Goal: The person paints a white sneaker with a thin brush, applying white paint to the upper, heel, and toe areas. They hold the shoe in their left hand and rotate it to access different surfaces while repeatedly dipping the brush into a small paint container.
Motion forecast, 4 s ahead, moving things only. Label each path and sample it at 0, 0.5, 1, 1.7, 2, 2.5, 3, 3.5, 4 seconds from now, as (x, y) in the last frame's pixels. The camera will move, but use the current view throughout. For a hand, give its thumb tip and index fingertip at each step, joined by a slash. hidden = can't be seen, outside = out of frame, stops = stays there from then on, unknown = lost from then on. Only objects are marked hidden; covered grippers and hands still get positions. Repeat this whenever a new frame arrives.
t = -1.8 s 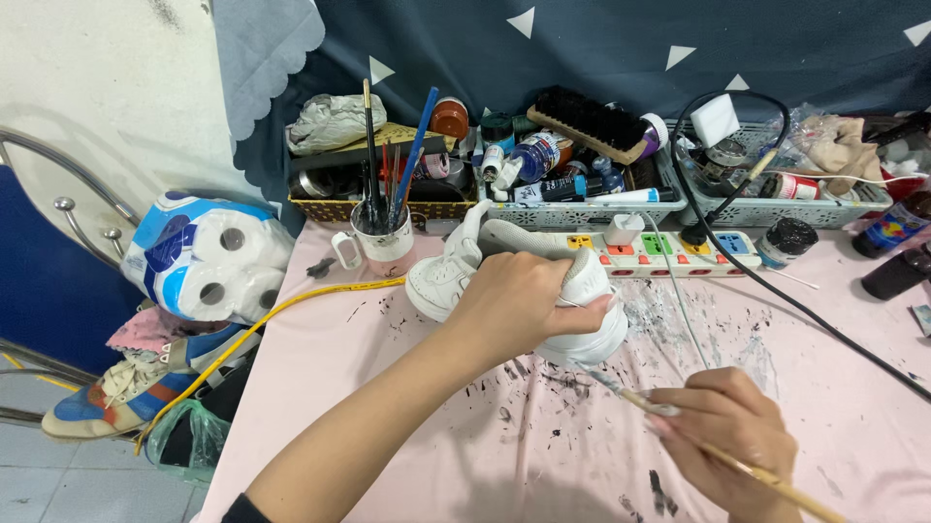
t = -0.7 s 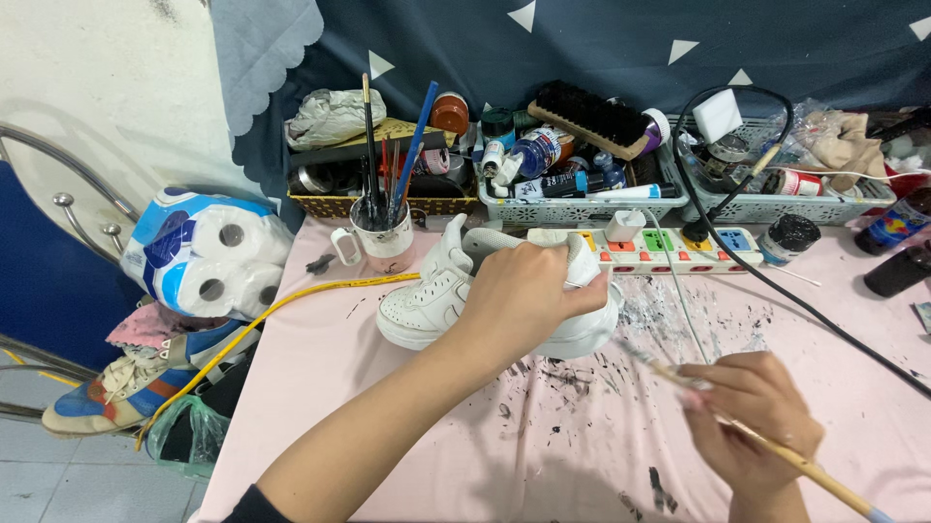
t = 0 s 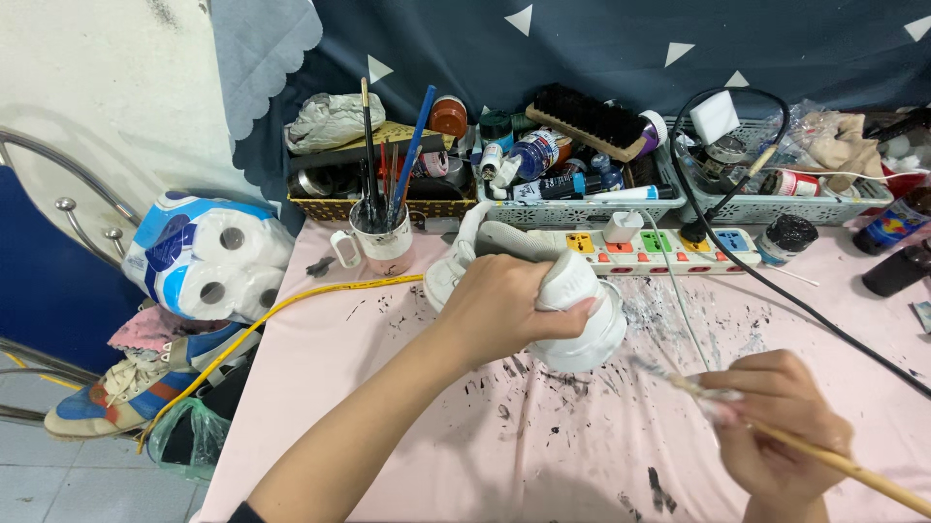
white sneaker: (527, 279) (537, 289) (535, 290) (532, 294) (530, 291) (531, 290) (533, 288) (537, 287) (543, 297)
long wooden paintbrush: (786, 437) (782, 432) (787, 422) (776, 409) (702, 482) (773, 434) (758, 449) (692, 479) (762, 463)
left hand: (589, 312)/(549, 304) (562, 348)/(526, 334) (546, 355)/(503, 339) (540, 357)/(499, 341) (539, 348)/(497, 335) (538, 350)/(502, 335) (548, 350)/(503, 335) (564, 348)/(520, 336) (550, 373)/(505, 353)
right hand: (712, 397)/(745, 399) (704, 390)/(741, 388) (741, 396)/(766, 390) (727, 377)/(765, 377) (656, 463)/(698, 480) (735, 401)/(768, 399) (726, 401)/(740, 420) (630, 439)/(649, 441) (695, 443)/(718, 435)

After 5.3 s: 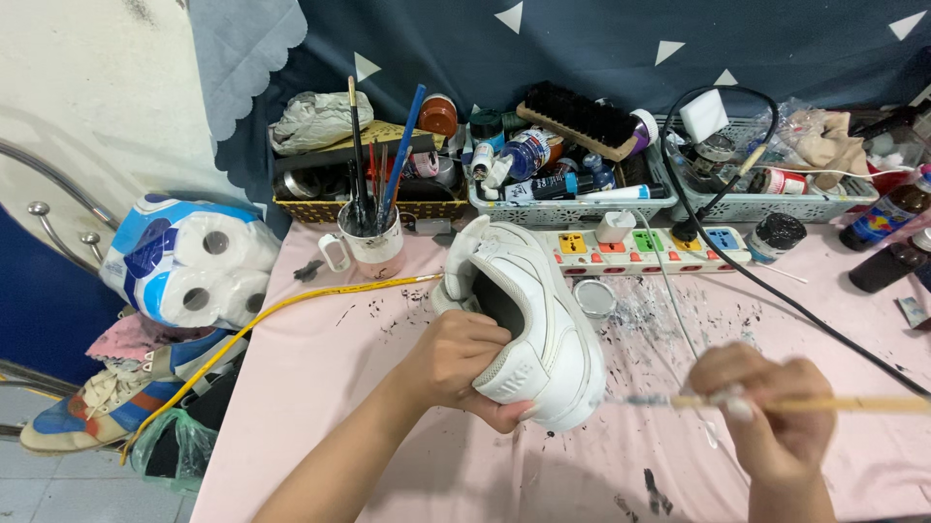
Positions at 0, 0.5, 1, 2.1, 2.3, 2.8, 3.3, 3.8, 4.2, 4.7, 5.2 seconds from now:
white sneaker: (534, 317) (529, 299) (519, 292) (499, 294) (501, 297) (508, 296) (510, 299) (498, 307) stops
long wooden paintbrush: (786, 404) (723, 474) (702, 455) (778, 398) (768, 416) (712, 455) (730, 465) (717, 458) (674, 436) (602, 447) (647, 435)
left hand: (528, 397)/(498, 371) (536, 369)/(495, 350) (541, 341)/(500, 334) (523, 311)/(515, 295) (523, 316)/(515, 298) (533, 314)/(523, 296) (548, 328)/(520, 311) (565, 300)/(536, 297) (561, 265)/(518, 285) (575, 221)/(530, 247) (573, 226)/(533, 247)
right hand: (730, 397)/(743, 398) (692, 449)/(714, 445) (671, 418)/(690, 425) (732, 380)/(752, 375) (705, 384)/(738, 379) (703, 447)/(737, 450) (696, 449)/(722, 444) (669, 426)/(700, 427) (648, 430)/(698, 438) (578, 403)/(596, 415) (603, 381)/(615, 392)

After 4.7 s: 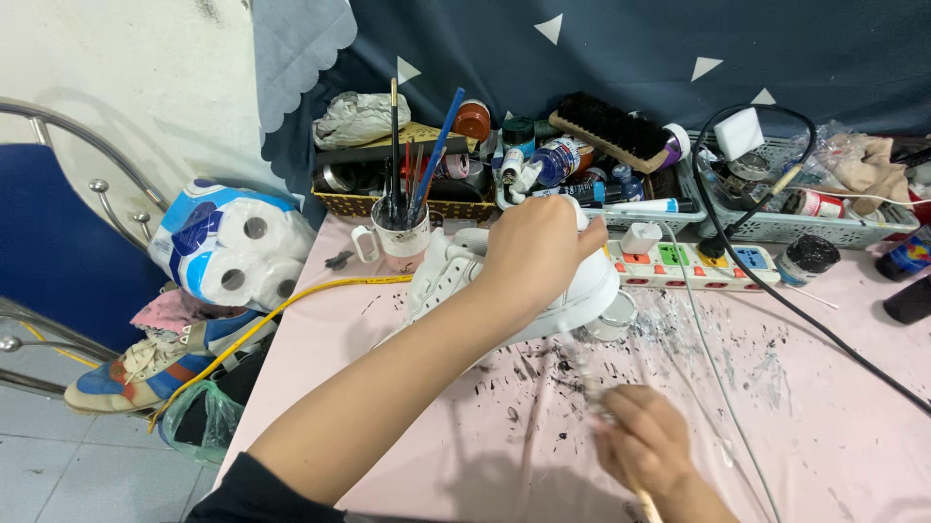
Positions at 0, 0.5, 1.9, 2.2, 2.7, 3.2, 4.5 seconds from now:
white sneaker: (516, 293) (519, 299) (516, 302) (515, 304) (519, 312) (518, 306) (505, 303)
long wooden paintbrush: (618, 453) (666, 444) (677, 445) (651, 431) (669, 420) (596, 455) (755, 460)
left hand: (606, 226)/(559, 249) (604, 231)/(561, 249) (593, 232)/(553, 247) (595, 234)/(554, 248) (594, 225)/(555, 241) (593, 219)/(556, 242) (611, 285)/(545, 283)
right hand: (597, 407)/(615, 420) (624, 387)/(636, 399) (625, 391)/(648, 403) (617, 377)/(636, 388) (637, 377)/(652, 386) (534, 412)/(543, 415) (681, 418)/(716, 423)

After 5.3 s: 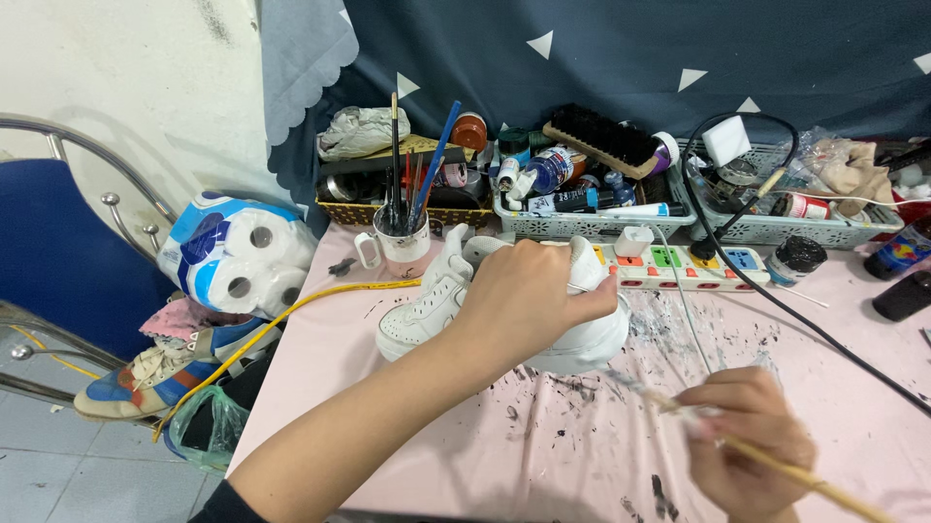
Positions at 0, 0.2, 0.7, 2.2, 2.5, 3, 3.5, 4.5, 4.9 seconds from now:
white sneaker: (503, 305) (502, 306) (504, 307) (493, 314) (492, 315) (513, 307) (544, 309) (546, 324) (548, 321)
long wooden paintbrush: (749, 450) (787, 443) (751, 450) (734, 457) (719, 458) (742, 463) (789, 411) (805, 438) (799, 451)
left hand: (616, 290)/(548, 297) (615, 285)/(552, 296) (605, 267)/(541, 288) (611, 297)/(549, 305) (616, 303)/(551, 309) (613, 323)/(560, 313) (574, 361)/(536, 343) (538, 396)/(508, 364) (539, 395)/(507, 364)
right hand: (688, 410)/(718, 409) (748, 396)/(789, 407) (693, 402)/(723, 413) (668, 417)/(699, 419) (661, 419)/(686, 419) (670, 426)/(698, 427) (729, 372)/(767, 380) (767, 418)/(802, 417) (743, 423)/(780, 421)

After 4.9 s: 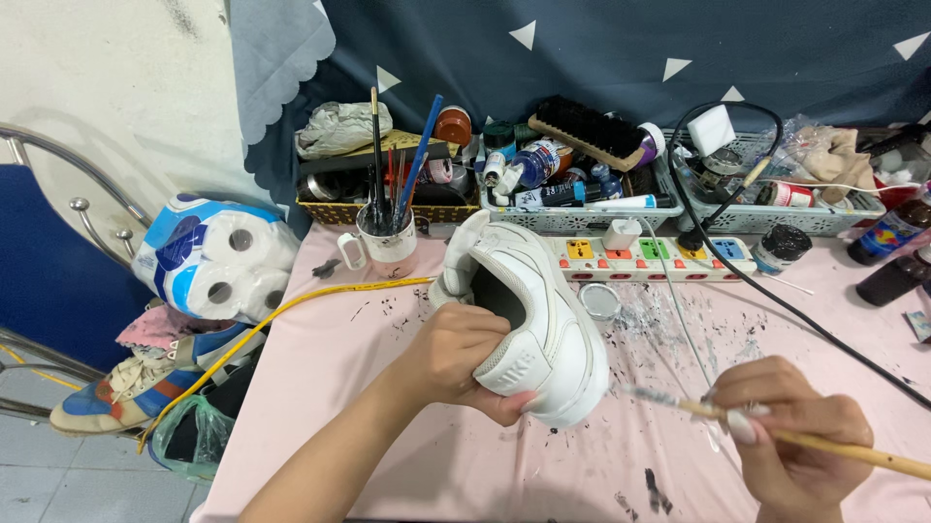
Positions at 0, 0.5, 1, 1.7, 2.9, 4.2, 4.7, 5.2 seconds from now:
white sneaker: (535, 314) (516, 286) (497, 325) (495, 330) (507, 321) (508, 327) (497, 325) (496, 324)
long wooden paintbrush: (786, 434) (807, 391) (748, 407) (653, 415) (690, 352) (715, 334) (725, 370) (639, 433)
left hand: (528, 389)/(496, 359) (538, 310)/(516, 297) (485, 216)/(512, 236) (468, 218)/(492, 238) (494, 218)/(516, 221) (499, 221)/(520, 224) (481, 216)/(502, 221) (476, 212)/(497, 221)
right hand: (730, 409)/(767, 405) (803, 379)/(828, 390) (749, 391)/(780, 391) (619, 360)/(637, 375) (606, 274)/(619, 290) (636, 269)/(647, 284) (650, 314)/(663, 324) (599, 388)/(614, 403)

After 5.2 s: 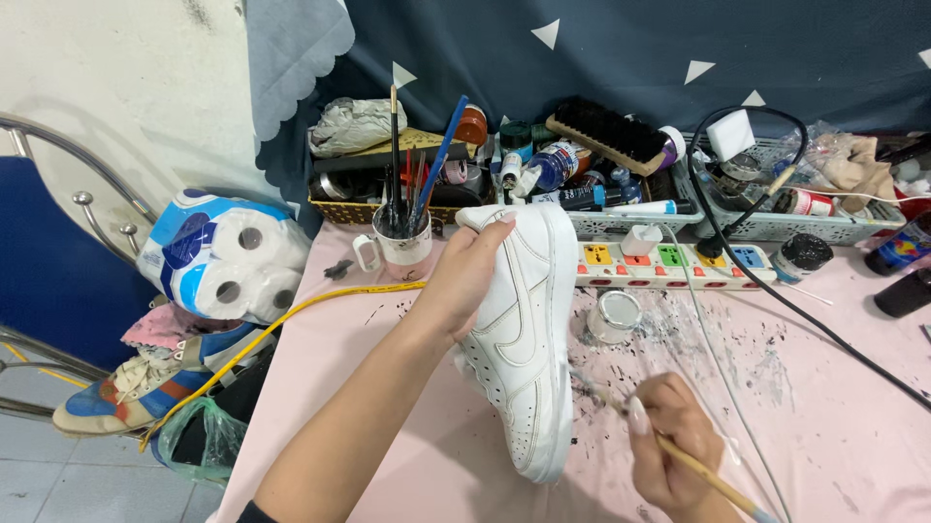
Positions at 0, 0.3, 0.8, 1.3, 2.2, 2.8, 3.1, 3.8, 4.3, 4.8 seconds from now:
long wooden paintbrush: (676, 452) (727, 412) (726, 455) (722, 474) (682, 469) (694, 465) (666, 522) (659, 490) (746, 466) (655, 519)
right hand: (633, 404)/(650, 420) (662, 361)/(681, 369) (658, 409)/(675, 417) (629, 433)/(646, 447) (625, 423)/(642, 432) (625, 421)/(641, 418) (616, 485)/(641, 496) (618, 444)/(639, 455) (695, 429)/(708, 436) (623, 474)/(647, 494)

